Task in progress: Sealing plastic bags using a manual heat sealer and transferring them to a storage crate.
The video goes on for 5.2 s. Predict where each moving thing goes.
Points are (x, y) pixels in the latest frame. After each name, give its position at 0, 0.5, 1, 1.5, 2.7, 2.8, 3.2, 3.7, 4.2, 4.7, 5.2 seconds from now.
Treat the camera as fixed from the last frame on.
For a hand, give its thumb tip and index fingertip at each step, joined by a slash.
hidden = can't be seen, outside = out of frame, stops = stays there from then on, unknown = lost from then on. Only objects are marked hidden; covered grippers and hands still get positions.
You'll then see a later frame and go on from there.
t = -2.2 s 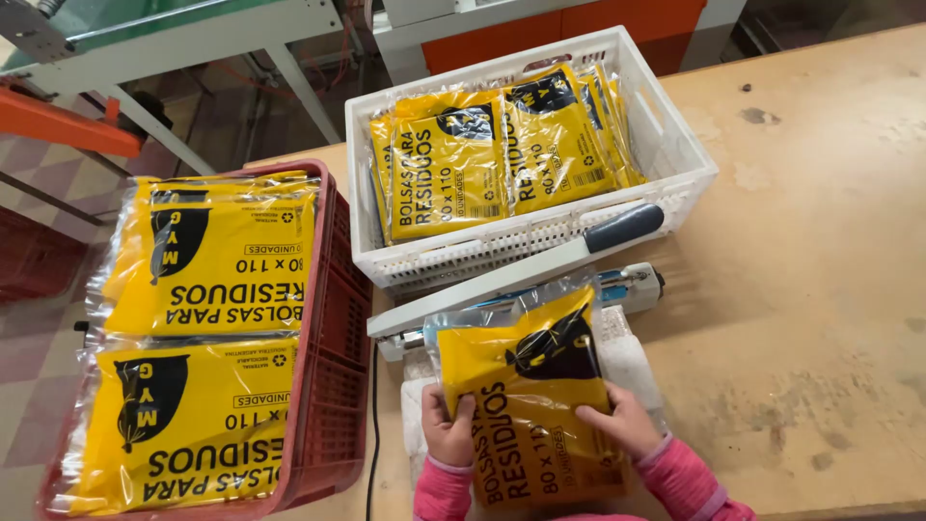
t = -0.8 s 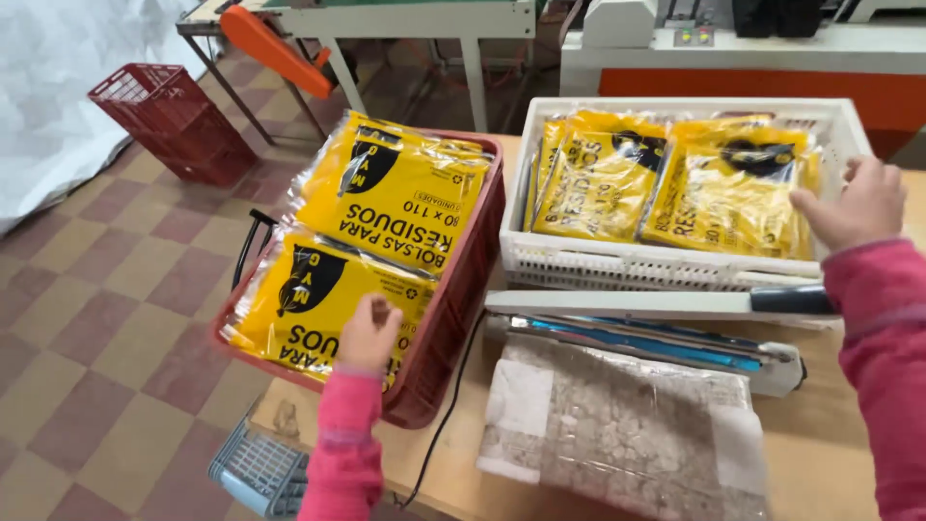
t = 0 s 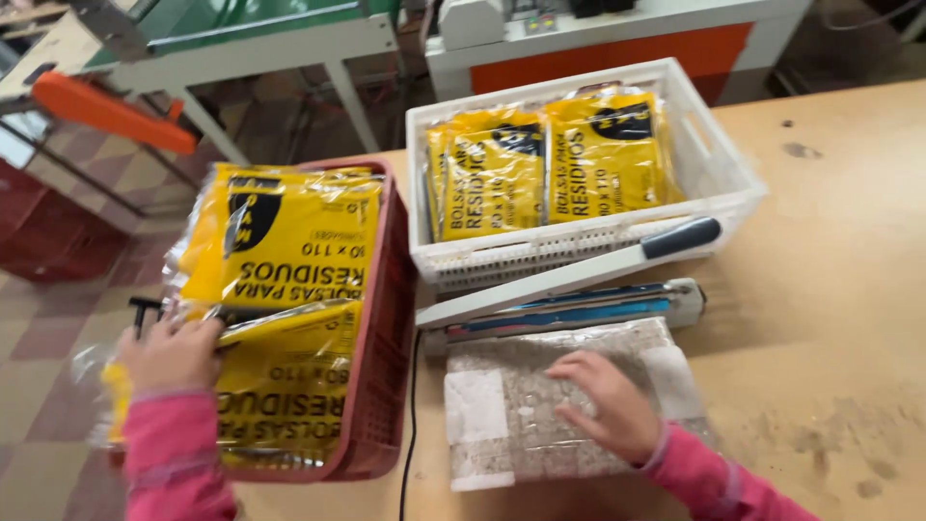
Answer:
yellow pack of garbage bags: (239, 355) (430, 428) (542, 397) (569, 426) (570, 416) (569, 415) (575, 411) (575, 419) (577, 411) stops
manual heat sealer with black-handled lever: (569, 276) (569, 276) (569, 276) (569, 276) (569, 276) (569, 276) (569, 276) (568, 278) (557, 300) stops
left hand: (208, 351)/(219, 330) (469, 454)/(462, 437) (484, 374)/(474, 360) (492, 337)/(491, 343) (481, 327)/(471, 334) (482, 328)/(474, 330) (481, 332)/(478, 328) (482, 332)/(471, 333) (488, 330)/(476, 332) (525, 372)/(500, 383) (529, 375)/(499, 384)
right hand: (552, 406)/(546, 377) (530, 430)/(506, 398) (602, 429)/(609, 402) (614, 323)/(618, 323) (613, 305)/(610, 299) (613, 304)/(610, 299) (620, 301)/(619, 293) (562, 248)/(580, 252) (568, 276)/(582, 282) stops

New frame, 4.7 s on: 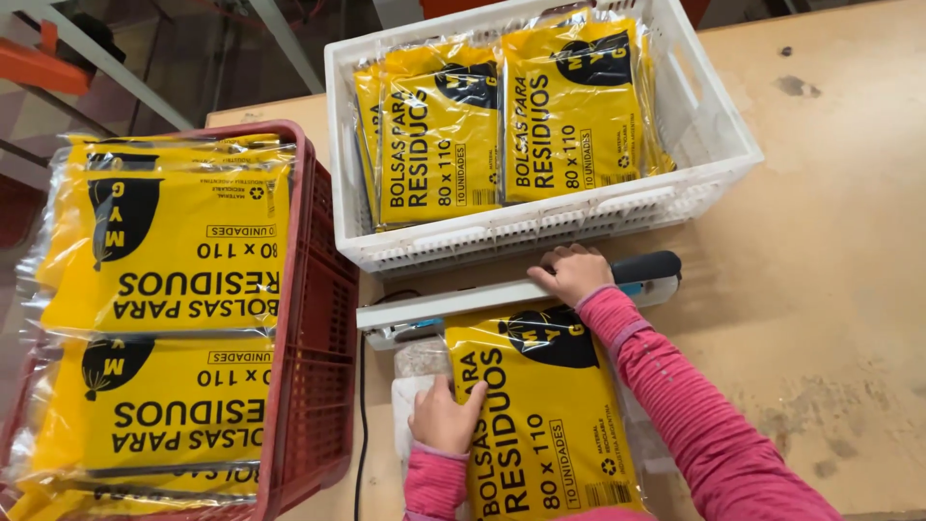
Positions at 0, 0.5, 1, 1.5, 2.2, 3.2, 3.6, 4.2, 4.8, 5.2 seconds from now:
yellow pack of garbage bags: (538, 414) (537, 416) (539, 416) (542, 403) (515, 400) (440, 146) stops
yellow pack of garbage bags: (168, 246) (168, 246) (168, 246) (168, 246) (168, 246) (183, 248) (79, 270) (530, 430) (549, 432) (543, 423)
left hand: (483, 380)/(457, 389) (488, 382)/(457, 388) (494, 387)/(455, 383) (492, 387)/(455, 373) (458, 428)/(450, 434) (170, 293)/(174, 317) (121, 275)/(101, 267) (447, 435)/(439, 433) (443, 357)/(448, 358) (440, 354)/(434, 347)
right hand: (527, 268)/(546, 271) (528, 270)/(545, 270) (528, 269)/(545, 270) (528, 265)/(550, 272) (566, 415)/(572, 376) (585, 344)/(576, 319) (569, 422)/(560, 404) (587, 370)/(592, 333) (586, 327)/(591, 319) (590, 307)/(603, 309)

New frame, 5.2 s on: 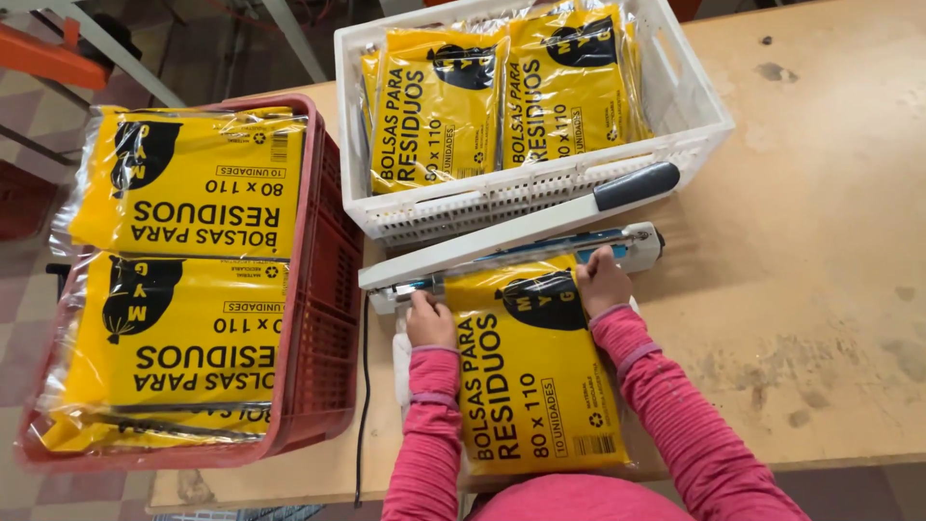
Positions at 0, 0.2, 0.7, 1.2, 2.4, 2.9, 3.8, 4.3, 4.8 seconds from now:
yellow pack of garbage bags: (532, 365) (532, 363) (535, 363) (538, 368) (523, 328) (522, 339) (536, 360) (516, 344) (555, 29)
manual heat sealer with black-handled lever: (519, 230) (519, 230) (519, 230) (523, 242) (500, 256) (498, 256) (523, 228) stops
left hand: (438, 308)/(432, 301) (437, 303)/(434, 297) (439, 299)/(440, 295) (439, 302)/(433, 296) (475, 323)/(448, 326) (482, 333)/(447, 338) (474, 335)/(460, 342) (454, 370)/(438, 368) (306, 313)/(287, 303)
right hand: (578, 265)/(590, 267) (577, 261)/(578, 260) (578, 256)/(579, 247) (514, 224)/(536, 226) (511, 238)/(530, 237) (509, 236)/(529, 237) (563, 281)/(564, 273) (578, 356)/(579, 328) (632, 13)/outside

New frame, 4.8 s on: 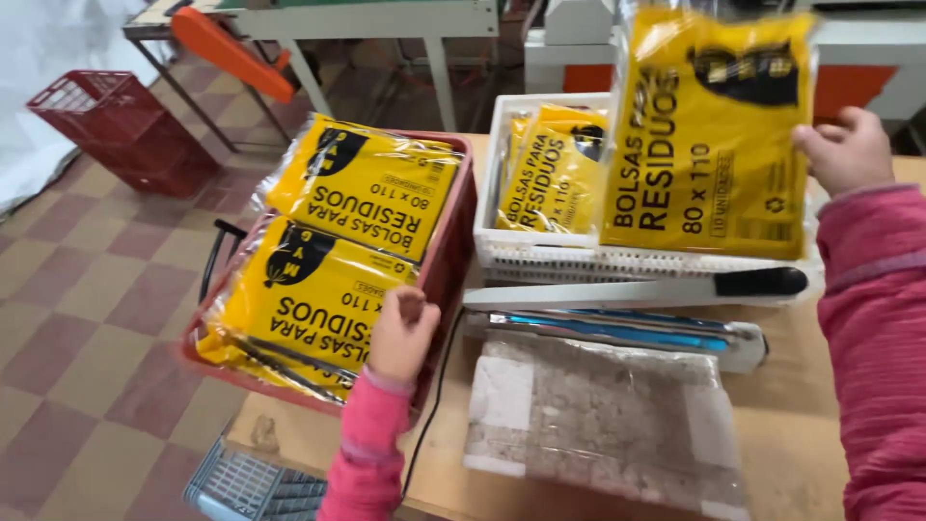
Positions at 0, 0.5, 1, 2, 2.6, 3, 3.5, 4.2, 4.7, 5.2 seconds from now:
yellow pack of garbage bags: (709, 133) (701, 179) stops
yellow pack of garbage bags: (365, 188) (370, 189) (367, 182) (606, 440) (601, 437) (605, 439) (605, 434) (607, 434) (607, 418) (607, 421)
manual heat sealer with black-handled lever: (634, 292) (634, 292) (634, 292) (634, 292) (634, 292) (634, 292) (634, 292) (622, 314) stops
left hand: (431, 309)/(417, 296) (357, 217)/(342, 229) (352, 175)/(323, 174) (538, 361)/(539, 365) (523, 344)/(519, 344) (523, 344)/(517, 347) (524, 341)/(517, 345) (528, 332)/(522, 337) (561, 375)/(528, 372) (563, 382)/(530, 373)
right hand: (790, 134)/(812, 118) (770, 395)/(756, 368) (725, 469)/(711, 453) (655, 405)/(677, 386) (667, 346)/(677, 351) (670, 339)/(684, 345) (678, 329)/(680, 328) (631, 289)/(648, 307) (617, 301)/(637, 306) (617, 304)/(638, 308)

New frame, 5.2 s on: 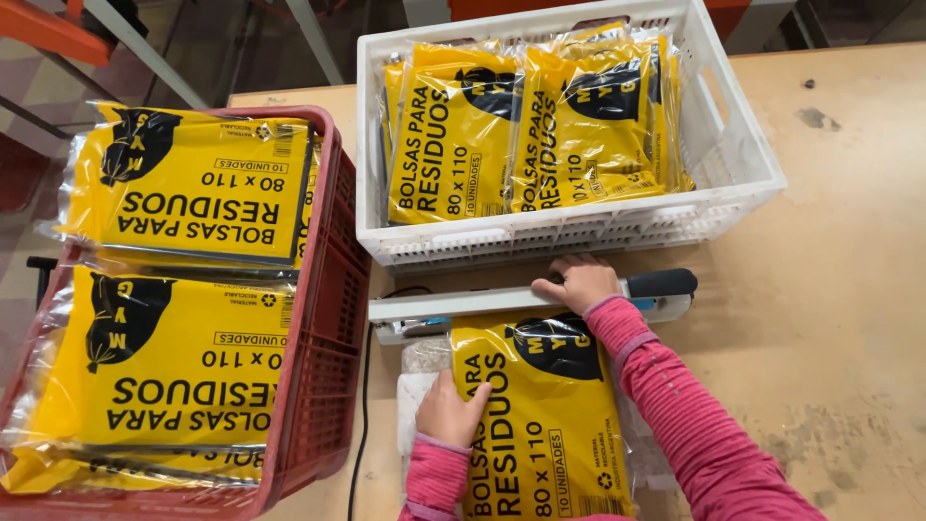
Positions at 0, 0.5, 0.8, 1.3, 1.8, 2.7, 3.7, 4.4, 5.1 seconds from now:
yellow pack of garbage bags: (538, 420) (539, 422) (539, 424) (540, 418) (515, 422) (464, 147) stops
yellow pack of garbage bags: (188, 185) (188, 185) (188, 185) (188, 185) (188, 185) (208, 199) (498, 406) (538, 438) (546, 435)
manual heat sealer with black-handled lever: (531, 298) (531, 298) (531, 299) (542, 298) (557, 303) stops
left hand: (489, 383)/(453, 376) (493, 383)/(456, 377) (492, 383)/(458, 381) (482, 385)/(460, 381) (453, 446)/(436, 437) (198, 228)/(185, 253) (406, 444)/(401, 437) (456, 342)/(452, 344) (447, 336)/(439, 338)
right hand: (532, 283)/(556, 277) (532, 283)/(555, 278) (530, 283)/(554, 277) (556, 267)/(559, 259) (568, 442)/(574, 404) (605, 319)/(601, 294) (579, 370)/(582, 314) (594, 342)/(599, 342) (600, 320)/(595, 312)

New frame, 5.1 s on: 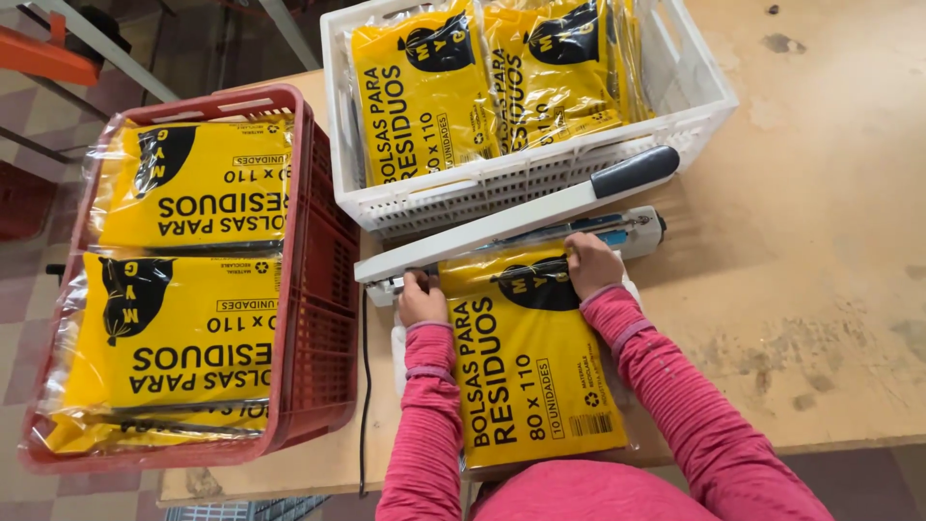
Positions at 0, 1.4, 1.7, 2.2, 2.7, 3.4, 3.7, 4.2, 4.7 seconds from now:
yellow pack of garbage bags: (530, 357) (532, 355) (523, 348) (521, 349) (525, 352) (530, 348) (529, 354) (496, 258) (509, 73)
manual heat sealer with black-handled lever: (517, 219) (507, 239) (506, 240) (505, 242) (505, 242) (512, 230) (512, 217) stops
left hand: (432, 281)/(426, 284) (436, 279)/(426, 282) (460, 308)/(436, 306) (469, 311)/(437, 314) (478, 314)/(442, 318) (475, 316)/(448, 319) (471, 338)/(462, 340) (386, 387)/(358, 366) (261, 300)/(247, 283)
right hand: (574, 251)/(569, 244) (518, 218)/(540, 220) (518, 220)/(537, 218) (517, 219)/(540, 226) (516, 219)/(535, 222) (520, 202)/(523, 191) (557, 285)/(570, 247) (565, 261)/(574, 229) (573, 76)/(597, 38)

